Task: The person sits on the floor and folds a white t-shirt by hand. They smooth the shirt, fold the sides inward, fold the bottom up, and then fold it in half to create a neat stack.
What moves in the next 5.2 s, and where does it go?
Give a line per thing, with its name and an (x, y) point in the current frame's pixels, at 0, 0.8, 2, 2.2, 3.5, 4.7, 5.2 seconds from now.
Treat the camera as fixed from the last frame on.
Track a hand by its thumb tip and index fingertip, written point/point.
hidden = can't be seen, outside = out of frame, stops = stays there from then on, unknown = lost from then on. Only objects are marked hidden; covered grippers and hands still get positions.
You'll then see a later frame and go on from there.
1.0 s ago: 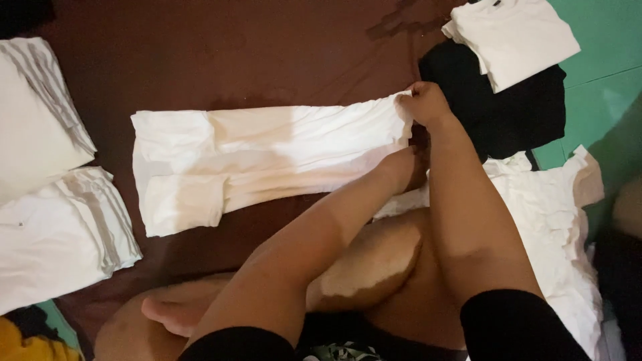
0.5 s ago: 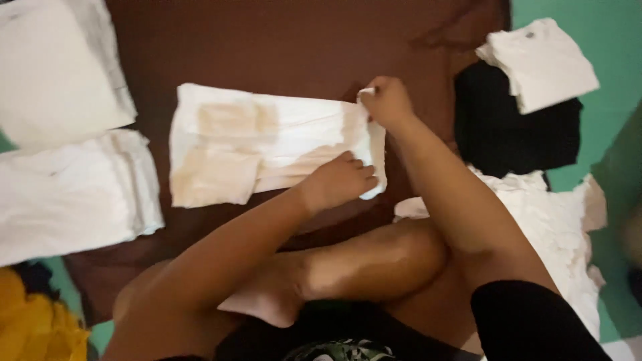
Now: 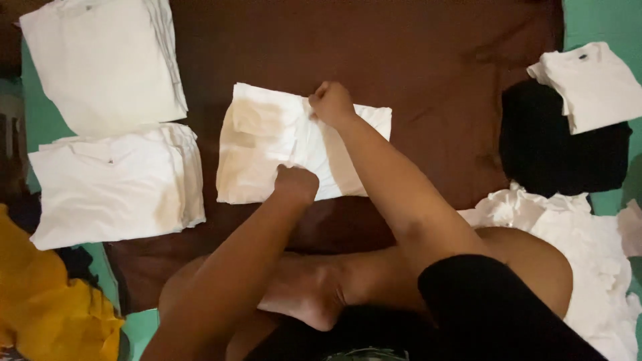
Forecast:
white t-shirt: (301, 143) (306, 145) (305, 150) (304, 153) (358, 157) (329, 154) (334, 147)
left hand: (303, 191)/(306, 196) (295, 186)/(283, 170) (365, 195)/(368, 190) (364, 202)/(368, 197) (436, 214)/(439, 194) (307, 192)/(288, 183) (317, 164)/(315, 164)
right hand: (310, 101)/(315, 102) (392, 173)/(396, 177) (380, 169)/(379, 163) (384, 161)/(384, 161) (438, 126)/(441, 127) (312, 214)/(322, 170) (336, 189)/(330, 161)

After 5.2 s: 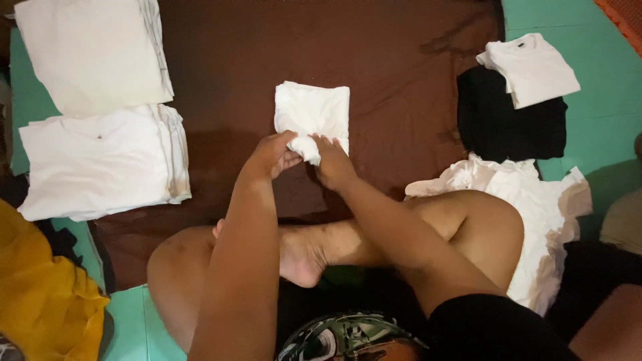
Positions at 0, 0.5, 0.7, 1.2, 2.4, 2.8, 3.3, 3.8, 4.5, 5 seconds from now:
white t-shirt: (312, 120) (330, 130) (327, 136) (326, 139) stops
left hand: (296, 132)/(295, 136) (298, 121)/(297, 128) (293, 135)/(281, 140) (297, 143)/(277, 144) (285, 176)/(282, 179) (285, 174)/(280, 178) (284, 172)/(280, 176) (287, 165)/(283, 168) (274, 130)/(273, 135) (278, 129)/(275, 134)
right hand: (316, 161)/(309, 136) (342, 136)/(338, 125) (365, 140)/(367, 138) (367, 151)/(372, 149) (374, 181)/(381, 174) (367, 175)/(378, 168) (383, 161)/(378, 155) (384, 144)/(384, 143) (368, 115)/(365, 116) (372, 120)/(374, 125)

